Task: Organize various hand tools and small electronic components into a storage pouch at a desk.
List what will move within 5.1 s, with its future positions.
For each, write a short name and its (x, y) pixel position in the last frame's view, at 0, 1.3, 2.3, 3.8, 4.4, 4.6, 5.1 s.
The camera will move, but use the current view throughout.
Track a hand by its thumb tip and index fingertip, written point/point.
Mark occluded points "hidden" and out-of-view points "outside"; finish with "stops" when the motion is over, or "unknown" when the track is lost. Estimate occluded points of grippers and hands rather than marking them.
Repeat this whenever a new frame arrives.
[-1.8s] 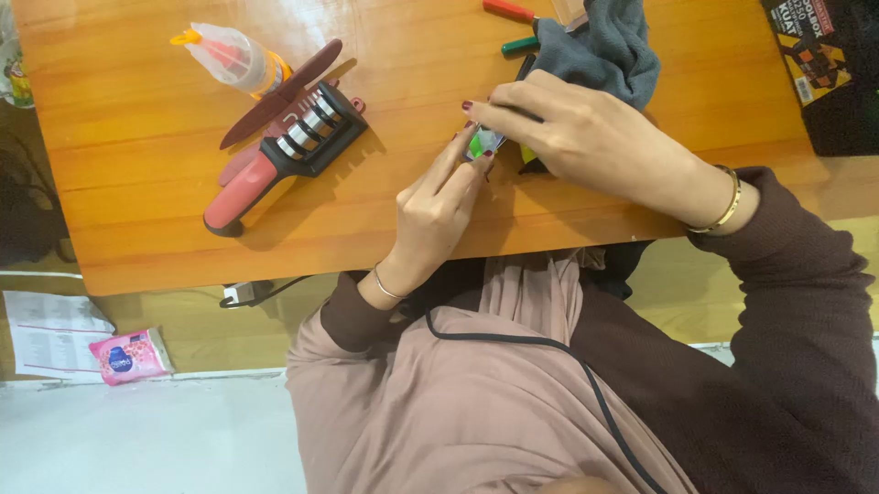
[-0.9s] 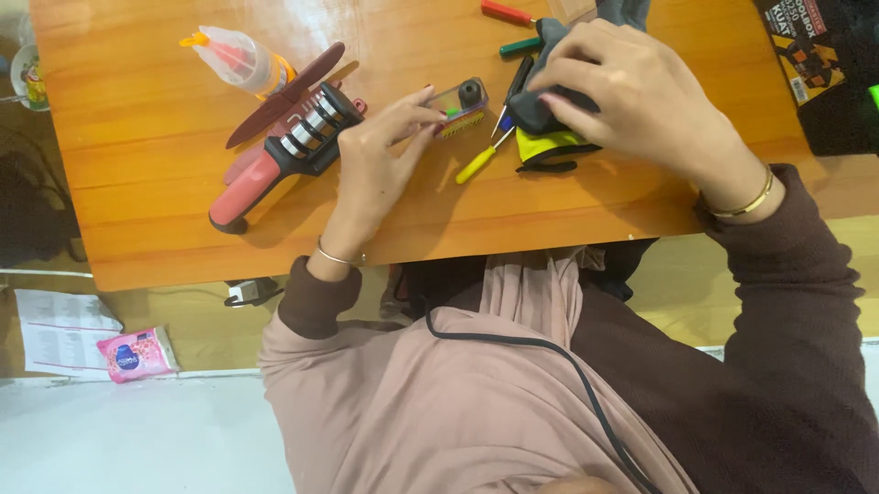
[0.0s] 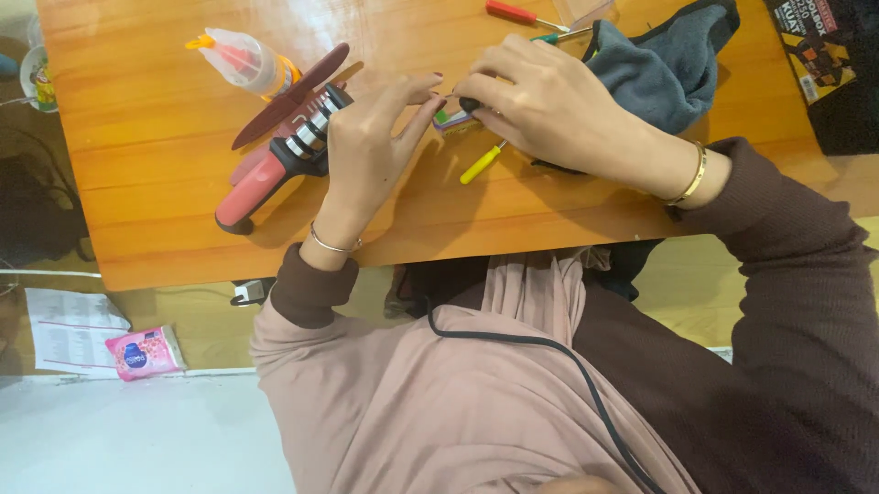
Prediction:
small clear plastic screwdriver case: (457, 113) (460, 108) (440, 77) (446, 80) stops
grey and yellow cloth with black trim: (652, 75) (652, 75) (652, 75) (557, 123) (565, 112) (574, 99) (578, 96)
yellow-handled screwdriver: (488, 158) (488, 158) (526, 176) hidden hidden hidden hidden
left hand: (436, 100)/(430, 81) (441, 124)/(412, 70) (433, 107)/(414, 65) (548, 164)/(552, 65) (520, 146)/(518, 80) (519, 136)/(515, 66) (512, 132)/(532, 73)
right hand: (478, 116)/(468, 97) (519, 100)/(505, 88) (545, 182)/(533, 166) (534, 140)/(538, 67) (540, 124)/(551, 52) (548, 94)/(553, 40) (548, 95)/(551, 65)

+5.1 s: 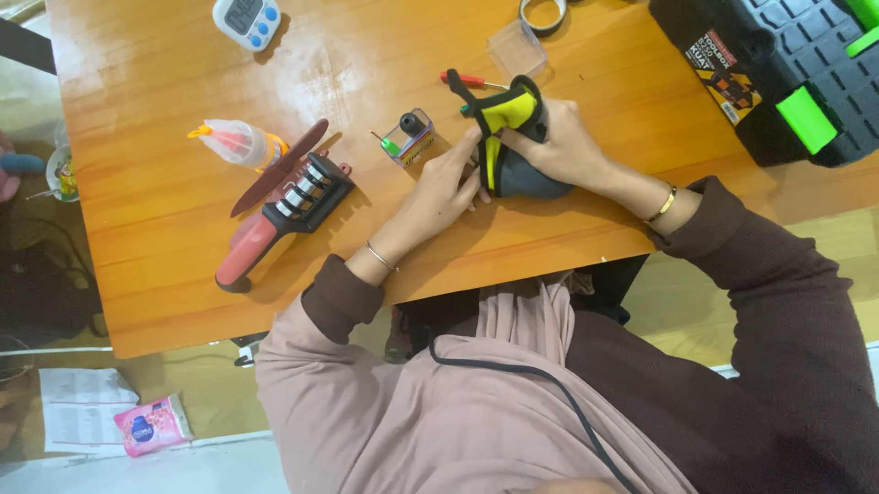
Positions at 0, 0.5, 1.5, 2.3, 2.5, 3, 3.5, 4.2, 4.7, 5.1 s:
left hand: (473, 174)/(482, 123) (476, 169)/(483, 126) (480, 173)/(489, 148) (481, 175)/(489, 153) (481, 174)/(490, 149) (482, 175)/(490, 154) (481, 176)/(490, 160) (482, 174)/(486, 151) (484, 175)/(479, 169) (480, 175)/(480, 157)
right hand: (499, 140)/(498, 115) (499, 141)/(501, 112) (498, 152)/(498, 115) (497, 155)/(499, 118) (499, 154)/(498, 119) (499, 154)/(500, 119) (497, 158)/(499, 118) (503, 147)/(497, 124) (500, 154)/(501, 122) (501, 154)/(502, 121)

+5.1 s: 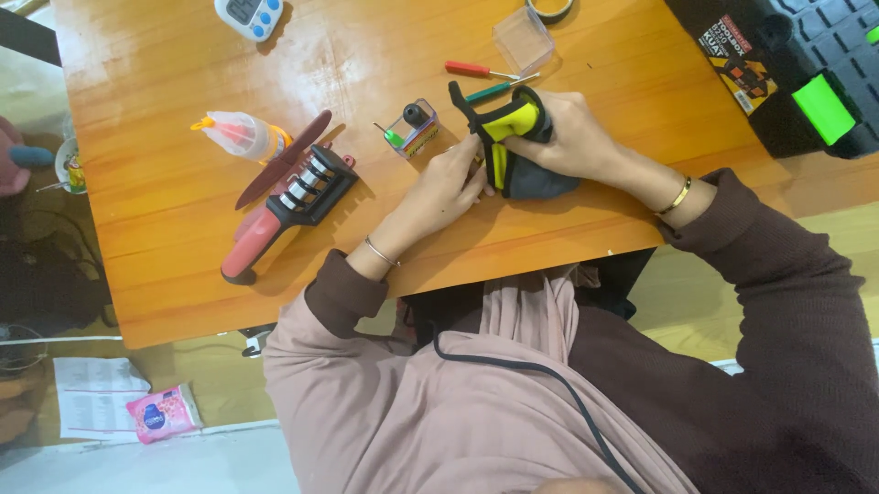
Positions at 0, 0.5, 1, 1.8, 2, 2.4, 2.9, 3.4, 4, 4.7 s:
grey and yellow cloth with black trim: (518, 141) (517, 143) (518, 142) (519, 143) (519, 143) (520, 142) (520, 143) (518, 143) (520, 142) (558, 108)
left hand: (484, 167)/(483, 148) (487, 168)/(484, 156) (484, 167)/(485, 146) (485, 167)/(481, 156) (485, 167)/(486, 148) (487, 167)/(482, 156) (487, 166)/(487, 147) (486, 167)/(481, 158) (489, 166)/(492, 135) (465, 134)/(467, 114)
right hand: (505, 145)/(506, 110) (499, 153)/(504, 112) (505, 142)/(505, 118) (504, 146)/(509, 118) (505, 148)/(511, 116) (506, 142)/(507, 116) (508, 142)/(509, 116) (504, 151)/(513, 118) (510, 137)/(508, 117) (565, 70)/(566, 51)

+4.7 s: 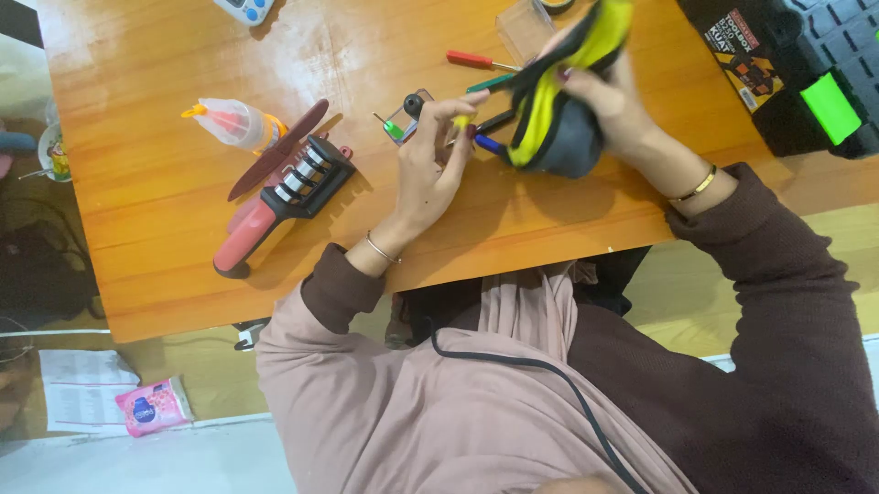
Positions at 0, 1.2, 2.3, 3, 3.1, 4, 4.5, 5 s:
grey and yellow cloth with black trim: (560, 104) (534, 123) (539, 116) (536, 118) (537, 117) (537, 119) (531, 125) (530, 125)
yellow-handled screwdriver: (460, 125) (474, 150) (474, 158) (476, 163) (475, 163) (483, 161) stops
left hand: (466, 130)/(468, 109) (491, 150)/(471, 130) (485, 146)/(480, 115) (486, 152)/(483, 114) (487, 151)/(484, 112) (496, 160)/(483, 113) (500, 163)/(503, 126) (500, 163)/(503, 124)
right hand: (569, 66)/(570, 46) (509, 141)/(523, 68) (522, 106)/(523, 90) (516, 120)/(519, 83) (518, 116)/(521, 82) (515, 119)/(523, 78) (511, 133)/(513, 98) (516, 134)/(513, 108)

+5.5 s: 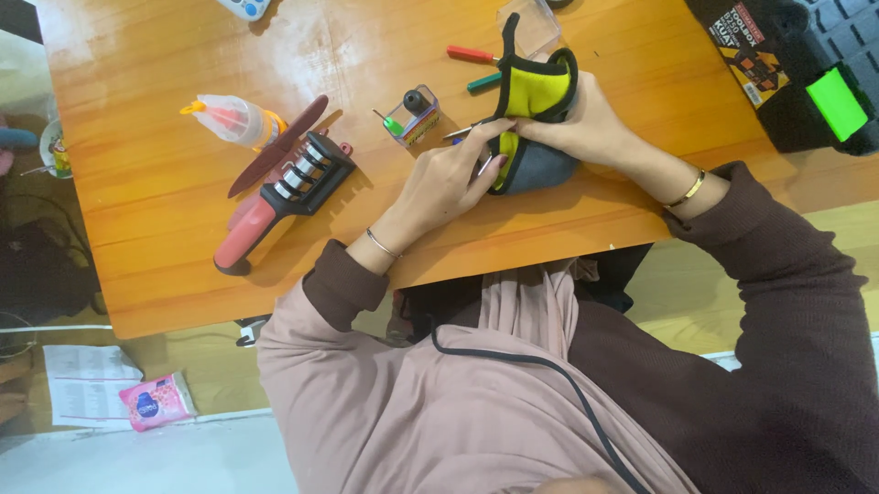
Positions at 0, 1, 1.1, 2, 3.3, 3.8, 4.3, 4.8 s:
grey and yellow cloth with black trim: (533, 121) (540, 116) (539, 115) (536, 117) (546, 105) (543, 111) (543, 112) (538, 123)
yellow-handled screwdriver: (489, 161) (489, 155) (489, 155) (486, 160) (494, 119) (492, 124) (492, 124) (487, 129)
left hand: (501, 160)/(505, 120) (501, 159)/(510, 104) (501, 158)/(510, 104) (500, 160)/(484, 100) (482, 134)/(481, 124) stops
right hand: (518, 128)/(516, 104) (525, 108)/(522, 88) (526, 108)/(522, 92) (515, 124)/(512, 96) (532, 105)/(534, 67) (522, 111)/(529, 81) (526, 109)/(530, 81) (535, 118)/(520, 98)

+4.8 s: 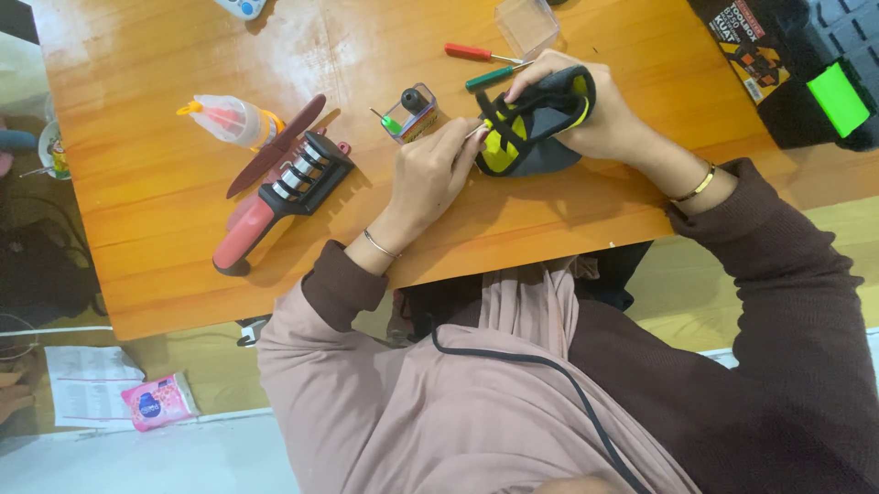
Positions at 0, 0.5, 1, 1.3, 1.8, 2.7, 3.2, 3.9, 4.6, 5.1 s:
grey and yellow cloth with black trim: (537, 119) (540, 126) (533, 130) (538, 127) (528, 161) (525, 165) (524, 162) (525, 164) stops
yellow-handled screwdriver: (485, 126) (493, 132) (483, 125) (487, 128) (490, 138) (481, 137) (476, 138) (475, 141) (471, 143) (480, 163)
left hand: (480, 132)/(476, 125) (486, 142)/(484, 131) (477, 132)/(476, 128) (482, 136)/(476, 134) (486, 139)/(477, 146) (480, 136)/(475, 151) (467, 133)/(466, 147) (471, 136)/(466, 139) (462, 135)/(458, 139) (495, 158)/(481, 160)
right hand: (534, 115)/(519, 94) (518, 128)/(517, 101) (518, 129)/(513, 102) (520, 129)/(514, 98) (524, 147)/(504, 122) (519, 153)/(498, 124) (518, 152)/(496, 120) (519, 149)/(497, 121) (520, 151)/(500, 123) (522, 157)/(495, 134)

